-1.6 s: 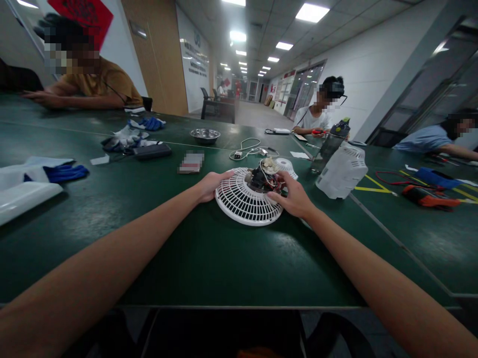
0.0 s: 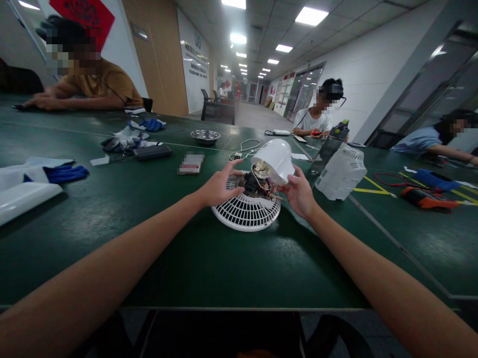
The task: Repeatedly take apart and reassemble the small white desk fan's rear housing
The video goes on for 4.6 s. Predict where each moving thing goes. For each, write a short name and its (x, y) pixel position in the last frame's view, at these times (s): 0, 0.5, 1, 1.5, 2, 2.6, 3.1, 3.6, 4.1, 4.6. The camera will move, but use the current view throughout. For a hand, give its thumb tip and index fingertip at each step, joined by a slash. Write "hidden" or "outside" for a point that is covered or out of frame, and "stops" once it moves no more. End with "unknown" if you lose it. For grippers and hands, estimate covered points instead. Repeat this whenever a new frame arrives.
white round fan grille with motor: (246, 200) (246, 201) (246, 203) (245, 210) (245, 210) (244, 210) (250, 203) stops
small white vented motor cover: (273, 162) (261, 169) (260, 178) (262, 183) (262, 182) (262, 182) stops
left hand: (245, 191)/(246, 163) (243, 190)/(246, 164) (249, 195)/(248, 175) (252, 202)/(248, 182) (253, 200)/(248, 181) (254, 205)/(247, 181) (248, 195)/(252, 159) (255, 205)/(257, 160) (253, 212)/(257, 163) (255, 212)/(258, 164)
right hand: (288, 175)/(287, 165) (271, 188)/(278, 167) (265, 199)/(272, 167) (264, 204)/(271, 168) (265, 203)/(270, 170) (262, 202)/(270, 175) (269, 200)/(274, 163) (266, 202)/(270, 163) (266, 208)/(268, 166) (264, 210)/(269, 165)

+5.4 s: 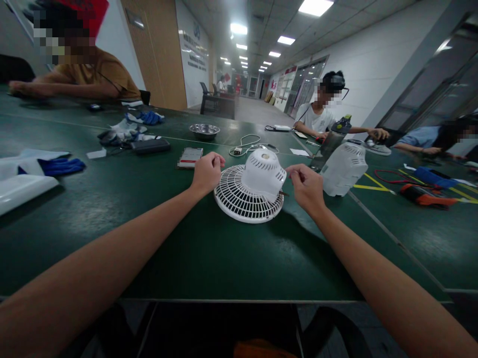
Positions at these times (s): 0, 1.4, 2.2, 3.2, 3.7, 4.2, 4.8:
white round fan grille with motor: (249, 194) (249, 194) (257, 176) (262, 173) (254, 172) stops
small white vented motor cover: (264, 174) (264, 174) (282, 159) (308, 166) (307, 175) (307, 175) hidden
large white plastic fan housing: (344, 167) (344, 167) (344, 167) (344, 167) (345, 164) (341, 165) (319, 156)
left hand: (219, 159)/(225, 165) (221, 171)/(220, 171) (216, 150)/(227, 159) (242, 173)/(239, 173) (236, 173)/(234, 173) stops
right hand: (294, 172)/(285, 172) (295, 185)/(289, 178) (282, 173)/(288, 158) (303, 174)/(314, 160) (323, 168)/(341, 153) (323, 178)/(349, 173) (306, 169)/(327, 161)

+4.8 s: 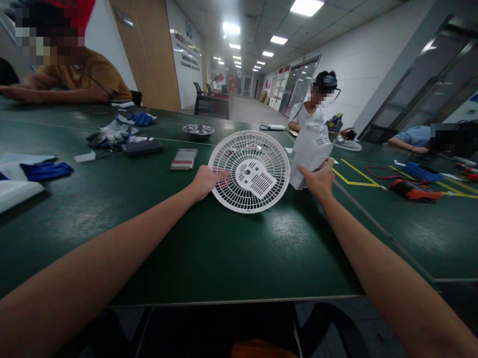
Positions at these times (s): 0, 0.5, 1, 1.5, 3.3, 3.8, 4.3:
white round fan grille with motor: (249, 172) (249, 172) (249, 172) (249, 172) (253, 172) (257, 169) (245, 189)
large white plastic fan housing: (311, 154) (335, 156) (337, 157) (340, 157) (332, 165) stops
left hand: (231, 173)/(229, 173) (231, 173)/(229, 173) (231, 174)/(229, 173) (231, 173)/(229, 173) (232, 171)/(229, 170) (215, 161)/(224, 171) (227, 169)/(232, 172)
right hand: (300, 167)/(320, 159) (327, 166)/(350, 159) unknown

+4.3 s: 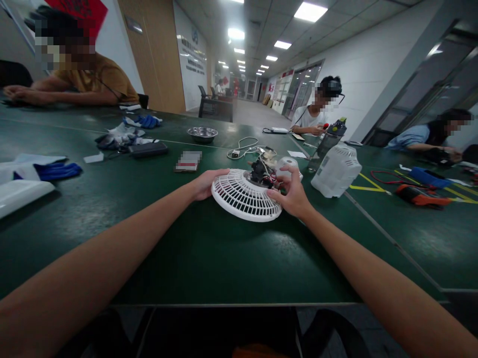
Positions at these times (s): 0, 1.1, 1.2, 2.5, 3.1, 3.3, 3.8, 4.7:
white round fan grille with motor: (248, 192) (245, 195) (244, 195) (244, 206) (243, 209) (243, 210) (243, 209) (250, 203)
small white vented motor cover: (288, 168) (288, 169) (284, 170) (258, 175) (260, 180) (260, 180) (260, 181) (255, 179)
left hand: (230, 172)/(236, 175) (233, 173)/(229, 174) (233, 173)/(229, 169) (246, 198)/(246, 169) (249, 199)/(246, 181) (249, 200)/(247, 181) (251, 199)/(247, 181) (246, 202)/(248, 154)
right hand: (267, 193)/(279, 171) (291, 175)/(301, 168) (299, 168)/(296, 172) (268, 193)/(274, 160) (264, 200)/(269, 161) (265, 200)/(268, 161) (260, 201)/(268, 166) (264, 202)/(270, 162)

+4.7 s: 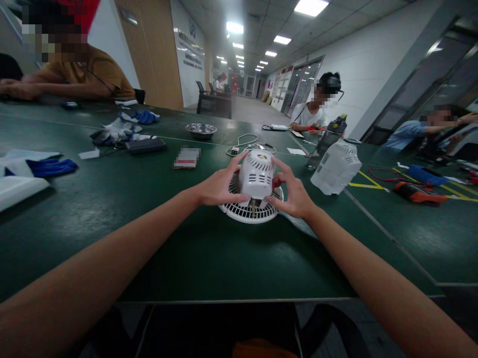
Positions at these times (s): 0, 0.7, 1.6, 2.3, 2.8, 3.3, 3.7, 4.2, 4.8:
white round fan grille with motor: (251, 200) (252, 206) (253, 205) (253, 192) (251, 189) (260, 164) (259, 171) (257, 175) (251, 174)
small white vented motor cover: (256, 176) (259, 181) (260, 182) (262, 172) (264, 169) (272, 167) (288, 166) (303, 165) (306, 175)
left hand: (247, 199)/(248, 151) (251, 206)/(257, 157) (248, 214)/(258, 156) (251, 193)/(252, 153) (232, 165)/(228, 163) (229, 157)/(235, 160) (237, 169)/(237, 169) (238, 171)/(236, 172) (234, 171)/(232, 170)
right hand: (265, 199)/(271, 158) (265, 209)/(270, 161) (265, 212)/(270, 162) (273, 190)/(276, 155) (265, 194)/(279, 154) (286, 169)/(275, 170) (277, 174)/(262, 178) (295, 174)/(308, 160) (336, 171)/(363, 157)

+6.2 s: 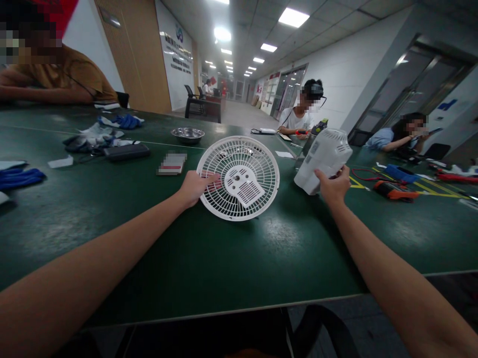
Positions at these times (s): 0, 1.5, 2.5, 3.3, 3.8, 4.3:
white round fan grille with motor: (238, 179) (239, 179) (240, 179) (241, 178) (244, 173) (236, 194)
left hand: (220, 176)/(219, 174) (220, 176)/(219, 174) (221, 176)/(219, 177) (220, 172)/(217, 177) (211, 166)/(214, 168) (215, 172)/(223, 175)
right hand: (316, 170)/(335, 164) (329, 166)/(343, 155) (259, 184)/(272, 177) (258, 178)/(251, 180) (267, 172)/(274, 166) (250, 193)/(267, 172)

